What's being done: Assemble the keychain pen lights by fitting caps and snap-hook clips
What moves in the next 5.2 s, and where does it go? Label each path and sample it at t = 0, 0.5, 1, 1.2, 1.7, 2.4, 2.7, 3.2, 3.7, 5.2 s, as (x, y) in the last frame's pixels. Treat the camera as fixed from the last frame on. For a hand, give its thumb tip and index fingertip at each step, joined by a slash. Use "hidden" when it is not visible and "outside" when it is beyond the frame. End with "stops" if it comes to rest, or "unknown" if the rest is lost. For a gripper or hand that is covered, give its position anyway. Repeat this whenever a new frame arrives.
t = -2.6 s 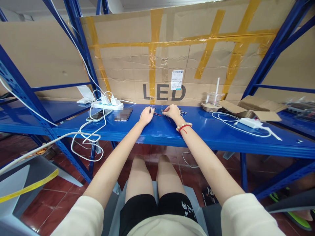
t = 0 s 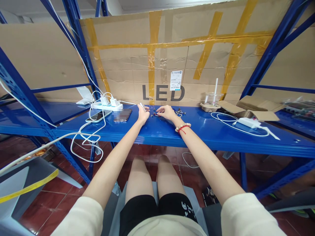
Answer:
silver keychain pen light: (143, 108) (146, 108) (150, 111) (150, 112) (152, 111) stops
left hand: (149, 114)/(145, 105) (150, 115)/(151, 109) (151, 116)/(153, 116) (151, 117)/(153, 119) (151, 117)/(154, 118) (150, 115)/(150, 115) (148, 114)/(148, 114) (145, 112)/(145, 111) (146, 115)/(150, 115) (148, 117)/(152, 118)
right hand: (157, 114)/(156, 112) (157, 110)/(154, 106) (151, 111)/(149, 110) (149, 113)/(149, 112) (151, 110)/(151, 111) (154, 110)/(152, 110) stops

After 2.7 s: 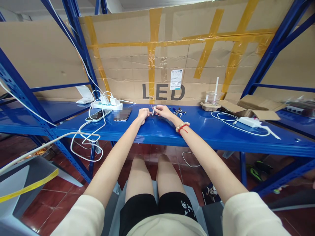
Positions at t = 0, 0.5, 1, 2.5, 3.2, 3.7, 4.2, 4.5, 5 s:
left hand: (148, 113)/(148, 113) (145, 112)/(145, 110) (146, 114)/(150, 114) (148, 116)/(152, 117) (148, 115)/(152, 117) (152, 112)/(154, 112) (155, 110)/(153, 113) stops

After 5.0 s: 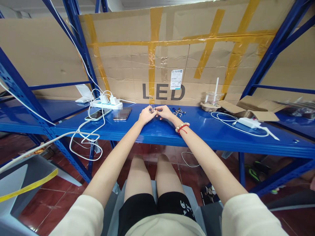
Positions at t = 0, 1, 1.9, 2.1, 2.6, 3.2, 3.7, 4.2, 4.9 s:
left hand: (156, 111)/(153, 113) (152, 106)/(152, 112) (152, 107)/(152, 111) (152, 108)/(152, 111) (151, 109)/(151, 111) (148, 112)/(150, 112) (150, 111)/(151, 110) (153, 111)/(156, 108) (155, 111)/(154, 113)
right hand: (153, 112)/(152, 113) (153, 111)/(154, 114) (151, 111)/(154, 114) (151, 111)/(154, 113) (152, 111)/(153, 113) (152, 111)/(152, 112) (152, 111)/(153, 112) (153, 108)/(153, 106) (154, 105)/(154, 101)

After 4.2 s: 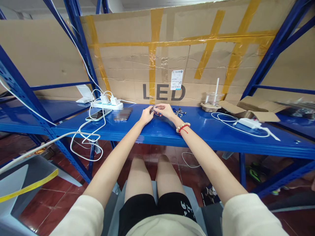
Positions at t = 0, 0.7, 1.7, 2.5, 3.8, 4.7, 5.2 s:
right hand: (154, 109)/(154, 107) (155, 106)/(155, 102) (154, 107)/(156, 108) (155, 109)/(155, 108) (156, 110)/(157, 111) (156, 110)/(157, 110) (156, 111)/(158, 113)

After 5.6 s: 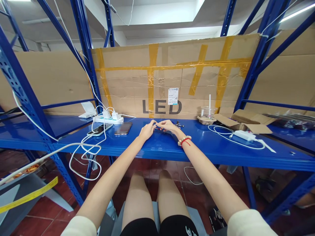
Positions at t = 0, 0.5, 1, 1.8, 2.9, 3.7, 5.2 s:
right hand: (154, 125)/(157, 127) (155, 123)/(157, 126) (156, 123)/(155, 122) (156, 125)/(157, 126) (154, 124)/(157, 127) (156, 120)/(155, 120) (156, 121)/(156, 119)

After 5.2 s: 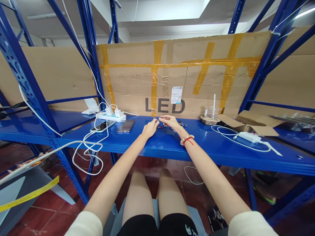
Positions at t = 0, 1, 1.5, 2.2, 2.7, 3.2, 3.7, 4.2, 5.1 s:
right hand: (159, 120)/(159, 117) (157, 122)/(158, 122) (156, 122)/(158, 123) (158, 124)/(160, 124) (158, 126)/(161, 126) (158, 126)/(161, 127) (157, 124)/(161, 127) (158, 121)/(158, 122) (158, 121)/(160, 122)

